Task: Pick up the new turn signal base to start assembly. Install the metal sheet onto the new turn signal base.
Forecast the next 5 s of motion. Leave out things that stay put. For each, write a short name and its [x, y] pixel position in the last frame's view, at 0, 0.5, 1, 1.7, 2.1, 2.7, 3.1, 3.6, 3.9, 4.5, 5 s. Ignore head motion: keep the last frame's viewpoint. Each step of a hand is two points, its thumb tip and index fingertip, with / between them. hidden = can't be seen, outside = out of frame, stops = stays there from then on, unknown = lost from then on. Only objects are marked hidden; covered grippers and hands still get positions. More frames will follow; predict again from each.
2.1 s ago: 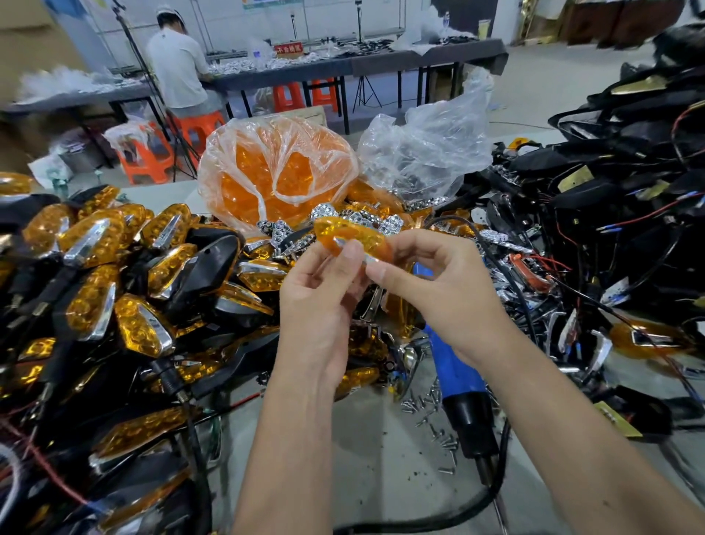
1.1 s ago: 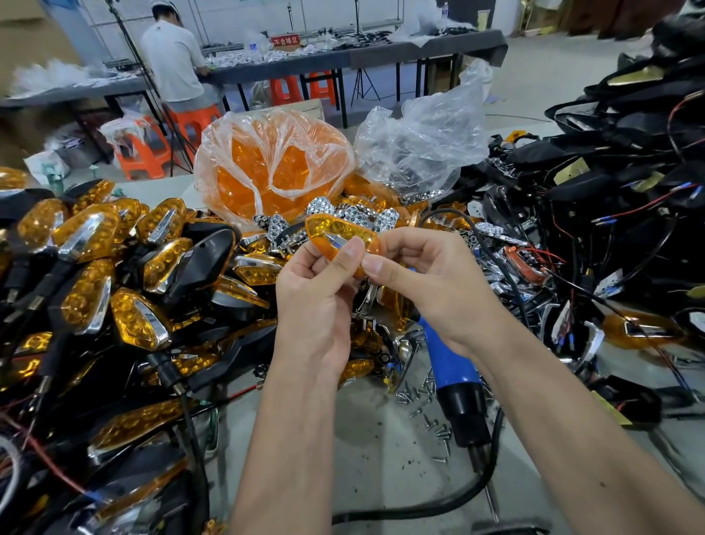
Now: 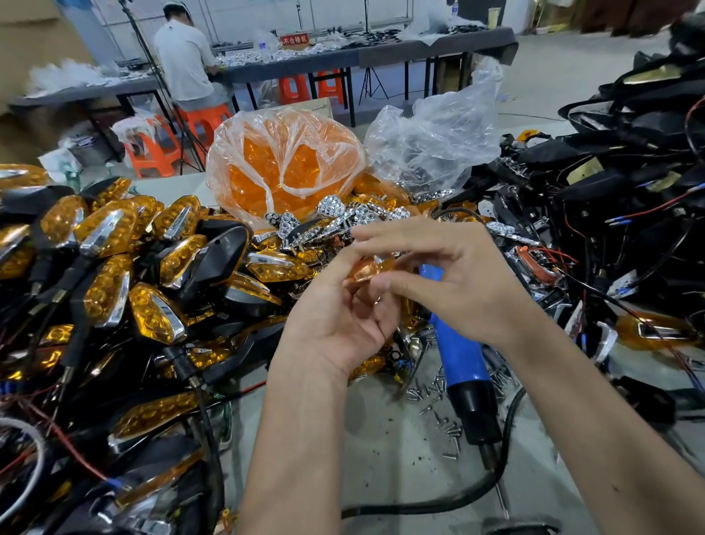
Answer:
orange lens with chrome strip: [370, 268] [409, 265] [397, 258] [400, 255] [414, 283] [414, 436] [422, 420] stops
chrome reflector plate with holes: hidden hidden hidden hidden hidden [340, 298] [331, 305] [356, 297] [357, 300] [330, 315] [330, 315]
left hand: [373, 240]/[385, 265] [401, 250]/[395, 249] [392, 263]/[394, 239] [395, 260]/[384, 249] [390, 381]/[399, 325] [343, 324]/[361, 275] [280, 325]/[312, 289] [321, 325]/[328, 290] [341, 332]/[340, 289] [542, 256]/[555, 243] [582, 248]/[594, 233]
right hand: [380, 282]/[364, 244] [412, 228]/[410, 215] [400, 261]/[383, 262] [408, 263]/[395, 267] [420, 267]/[394, 242] [391, 397]/[384, 383] [377, 324]/[376, 318] [374, 318]/[390, 295] [369, 305]/[385, 296] [575, 222]/[575, 220] [612, 205]/[596, 185]

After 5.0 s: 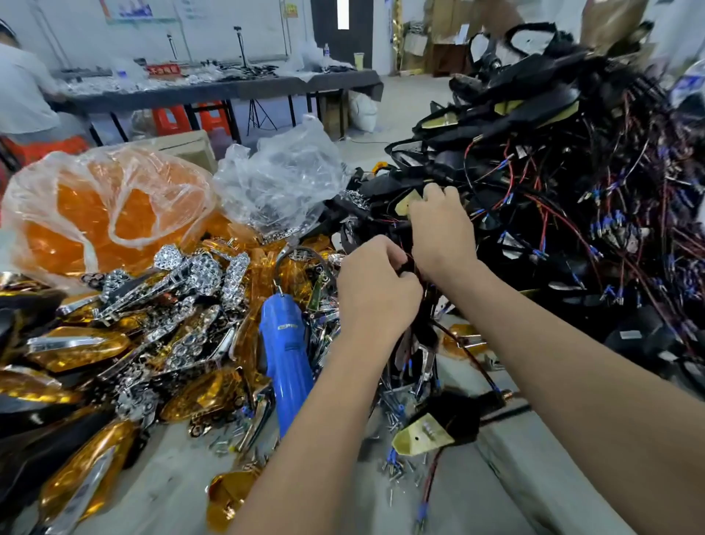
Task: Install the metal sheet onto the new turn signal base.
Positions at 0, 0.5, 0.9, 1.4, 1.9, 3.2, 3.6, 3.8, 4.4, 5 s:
black turn signal base with wire: [410, 263] [308, 221] [149, 337] [159, 337] [172, 323] [185, 312] [177, 316] [176, 312] [182, 310] [199, 330]
white LED board with yellowish back: hidden [299, 211] [145, 318] [158, 330] [178, 327] [188, 296] [180, 299] [178, 299] [183, 297] [200, 317]
left hand: [400, 276]/[407, 261] [320, 191]/[343, 211] [150, 292]/[162, 319] [96, 276]/[196, 313] [110, 290]/[174, 287] [184, 315]/[204, 320] [171, 320]/[197, 322] [169, 319]/[198, 319] [181, 312]/[197, 316] [197, 324]/[214, 325]
right hand: [428, 231]/[414, 214] [327, 220]/[334, 250] [185, 253]/[188, 256] [153, 314]/[166, 299] [156, 299]/[180, 298] [190, 257]/[183, 269] [179, 262]/[178, 271] [175, 262]/[177, 269] [178, 267]/[177, 270] [194, 285]/[198, 295]

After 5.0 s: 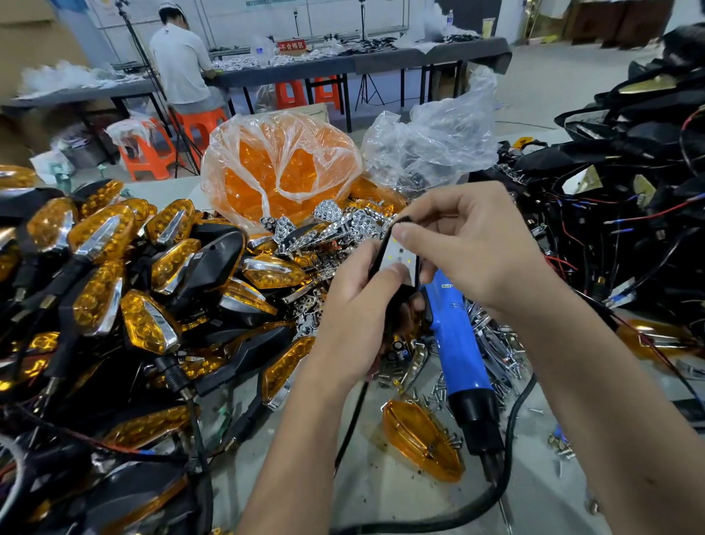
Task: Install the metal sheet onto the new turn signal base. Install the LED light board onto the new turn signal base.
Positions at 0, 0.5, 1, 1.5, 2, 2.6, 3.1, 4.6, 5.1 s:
black turn signal base with wire: [397, 270] [402, 308] [402, 310] [397, 312] [324, 292] [322, 291] [345, 288] [364, 307] [348, 285]
white LED board with yellowish back: [399, 259] [403, 299] [402, 301] [399, 298] [324, 282] [318, 280] [343, 279] hidden hidden
chrome reflector plate with holes: hidden [311, 320] [311, 320] [311, 320] [354, 292] [400, 266] [434, 248] [349, 293] [341, 274]
left hand: [400, 264]/[405, 269] [399, 283]/[421, 264] [396, 278]/[420, 276] [391, 278]/[423, 272] [317, 272]/[332, 277] [312, 267]/[328, 267] [332, 266]/[352, 266] [343, 275]/[370, 269] [340, 251]/[359, 246]
right hand: [397, 230]/[402, 238] [391, 271]/[396, 275] [393, 274]/[399, 284] [397, 272]/[403, 287] [353, 294]/[356, 291] [404, 248]/[421, 260] [426, 195]/[438, 235] [350, 301]/[329, 250] [349, 276]/[366, 240]

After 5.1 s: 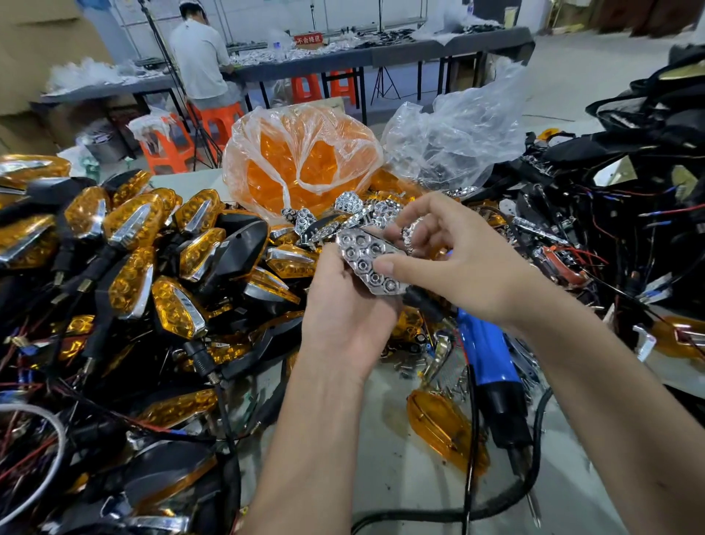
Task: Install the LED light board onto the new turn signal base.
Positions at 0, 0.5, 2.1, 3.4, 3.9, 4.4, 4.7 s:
black turn signal base with wire: [374, 274] [381, 258] [380, 231] [358, 257] [367, 292] [394, 313] [400, 314]
chrome reflector plate with holes: [370, 261] [371, 246] [373, 224] [347, 236] [366, 276] [397, 301] [403, 306]
left hand: [366, 240]/[387, 235] [360, 220]/[397, 215] [364, 215]/[378, 206] [345, 225]/[373, 233] [359, 246]/[383, 270] [405, 264]/[426, 282] [412, 269]/[435, 285]
right hand: [376, 265]/[393, 229] [380, 245]/[383, 256] [387, 225]/[387, 238] [360, 253]/[374, 284] [378, 265]/[408, 279] [392, 250]/[396, 265] [396, 259]/[405, 270]

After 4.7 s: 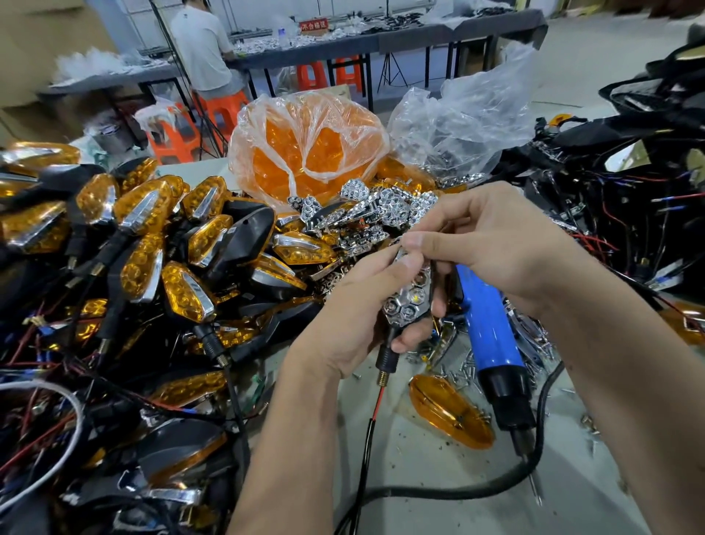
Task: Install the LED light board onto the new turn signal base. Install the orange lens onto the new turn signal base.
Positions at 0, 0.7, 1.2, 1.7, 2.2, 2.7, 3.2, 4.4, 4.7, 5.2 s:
orange lens with chrome strip: [451, 410] [451, 410] [452, 411] [447, 396] [462, 192] [378, 259] [413, 189] [409, 271] [414, 272] [415, 271]
black turn signal base with wire: [405, 298] [425, 291] [374, 269] [371, 261] [395, 272] [371, 284] [375, 275] [413, 303] [419, 306] [422, 308]
chrome reflector plate with holes: [409, 289] [424, 281] [372, 255] [369, 247] [387, 262] [376, 262] [365, 262] hidden hidden hidden
left hand: [418, 253]/[441, 270] [429, 280]/[436, 298] [373, 254]/[381, 253] [370, 227]/[386, 233] [389, 247]/[397, 244] [357, 264]/[361, 245] [359, 250]/[374, 246] [404, 254]/[440, 249] [416, 261]/[452, 260] [428, 263]/[454, 251]
right hand: [402, 243]/[411, 255] [424, 259]/[432, 281] [415, 400]/[396, 385] [437, 346]/[429, 339] [484, 208]/[466, 190] [372, 266]/[366, 254] [427, 195]/[420, 183] [387, 252]/[386, 225] [389, 244]/[390, 233] [394, 259]/[392, 230]

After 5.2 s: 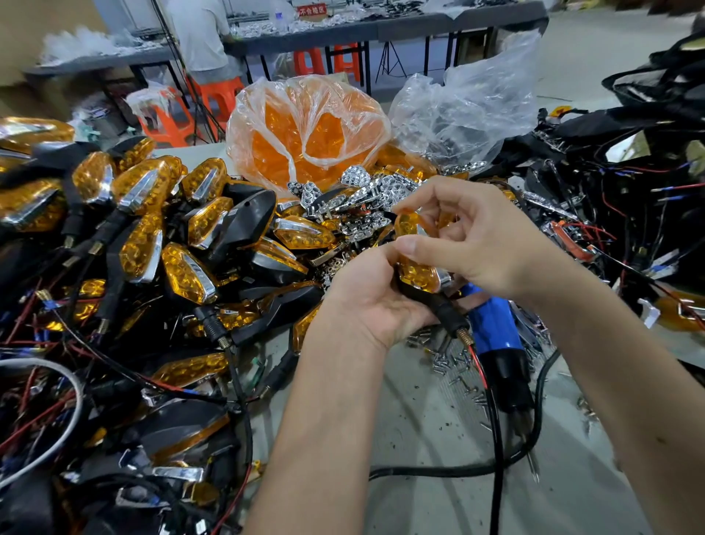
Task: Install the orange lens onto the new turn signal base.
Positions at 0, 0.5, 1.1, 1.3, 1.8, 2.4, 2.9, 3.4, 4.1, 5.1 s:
orange lens with chrome strip: [420, 254] [415, 252] [413, 249] [410, 239] [412, 218] [414, 214] [421, 217] [416, 221] [405, 208] [418, 217]
black turn signal base with wire: [425, 291] [419, 289] [417, 284] [412, 275] [422, 254] [420, 195] [435, 240] [404, 244] [394, 231] [416, 233]
left hand: [432, 248]/[458, 236] [424, 238]/[452, 227] [403, 221]/[437, 221] [366, 187]/[443, 209] [376, 184]/[419, 194] [372, 194]/[401, 182] [389, 188]/[404, 180] [378, 200]/[387, 181] [380, 204]/[390, 201] [395, 218]/[413, 213]
right hand: [400, 241]/[397, 213] [393, 251]/[395, 218] [393, 242]/[385, 210] [395, 237]/[381, 196] [385, 233]/[417, 254] [382, 231]/[439, 203] [423, 173]/[404, 250] [410, 199]/[384, 250] [389, 210]/[401, 229] [400, 240]/[423, 217]

